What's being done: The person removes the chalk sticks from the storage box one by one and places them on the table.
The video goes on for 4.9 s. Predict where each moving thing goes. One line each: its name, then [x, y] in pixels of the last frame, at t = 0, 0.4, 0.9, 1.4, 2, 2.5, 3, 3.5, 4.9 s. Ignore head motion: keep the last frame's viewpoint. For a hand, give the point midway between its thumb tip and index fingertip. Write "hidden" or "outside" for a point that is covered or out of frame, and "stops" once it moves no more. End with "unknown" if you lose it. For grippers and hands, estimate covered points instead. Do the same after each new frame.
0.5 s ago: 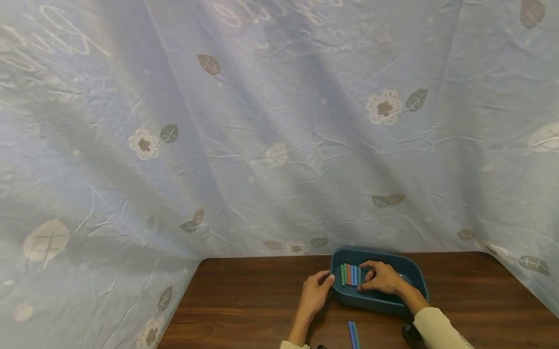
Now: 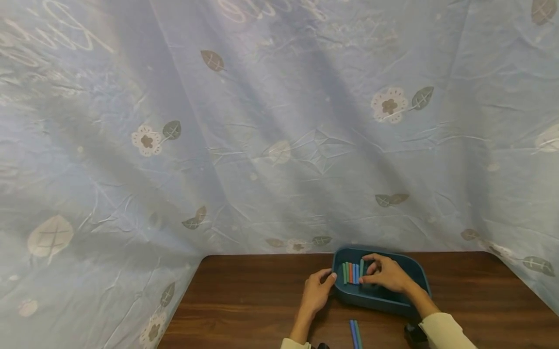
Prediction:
green chalk stick: [362, 269] [363, 268] [360, 272] [360, 283] [359, 296] [359, 315] [361, 325] [363, 329] [362, 336]
right hand: [359, 269] [361, 267] [358, 271] [358, 280] [358, 292] [359, 310] [359, 319] [360, 325] [359, 332]

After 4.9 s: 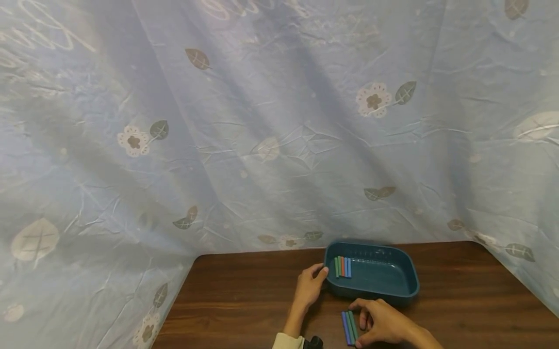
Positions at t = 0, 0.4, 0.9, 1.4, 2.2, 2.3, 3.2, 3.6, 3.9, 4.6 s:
right hand: [351, 323] [351, 323] [351, 322] [352, 314] [347, 293] [347, 290] [348, 269] stops

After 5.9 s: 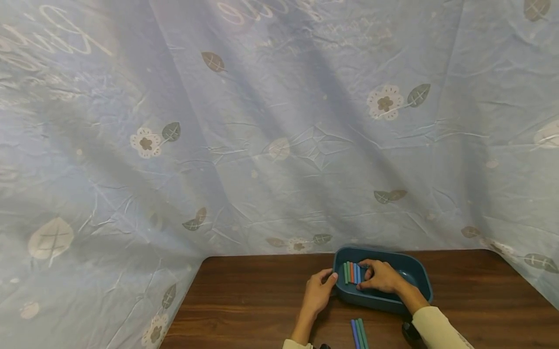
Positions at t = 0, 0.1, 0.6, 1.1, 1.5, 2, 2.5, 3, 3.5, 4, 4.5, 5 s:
light blue chalk stick: [359, 274] [359, 275] [359, 274] [359, 270] [360, 272] [359, 283] [365, 293] [366, 304] [367, 317] [369, 330] [369, 334] [369, 336]
right hand: [356, 275] [357, 275] [357, 273] [357, 270] [357, 270] [356, 281] [361, 289] [363, 301] [364, 312] [366, 326] [365, 331] [366, 333]

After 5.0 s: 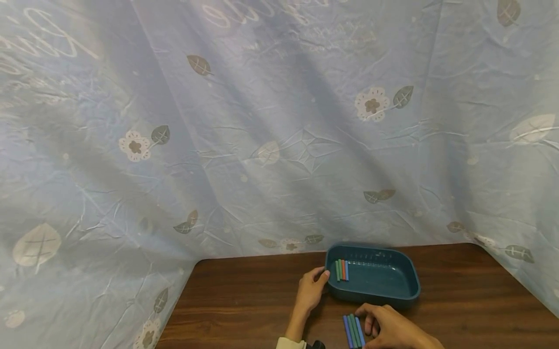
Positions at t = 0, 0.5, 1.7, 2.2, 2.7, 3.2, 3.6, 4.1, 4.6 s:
right hand: [357, 329] [358, 329] [355, 313] [354, 293] [352, 278] [350, 271] [350, 269] [348, 267] [346, 265]

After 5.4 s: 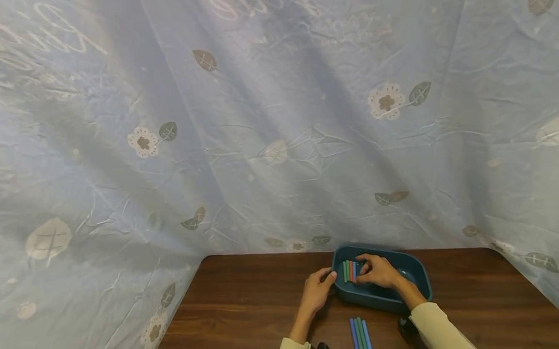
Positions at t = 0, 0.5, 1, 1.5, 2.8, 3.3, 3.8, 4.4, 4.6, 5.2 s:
light blue chalk stick: [355, 270] [355, 272] [355, 273] [355, 273] [357, 278] [362, 289] [363, 304] [368, 323] [371, 329] [372, 336]
right hand: [354, 269] [352, 272] [352, 273] [353, 272] [355, 275] [360, 286] [361, 301] [367, 318] [369, 324] [371, 333]

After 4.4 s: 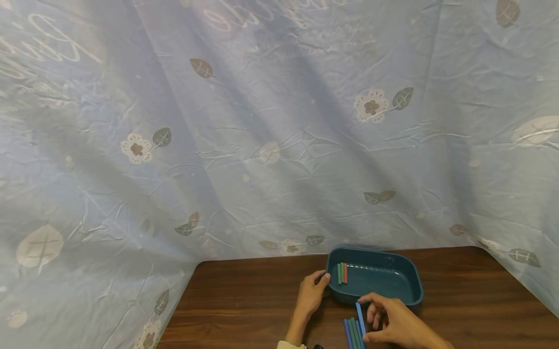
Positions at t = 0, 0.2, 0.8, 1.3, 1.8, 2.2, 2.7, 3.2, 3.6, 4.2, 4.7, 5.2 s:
light blue chalk stick: [361, 320] [364, 326] [366, 333] stops
right hand: [360, 315] [362, 321] [365, 330] [365, 333] [364, 333] [364, 331] [362, 324] [357, 311] [355, 301] [355, 284] [350, 274] [350, 270]

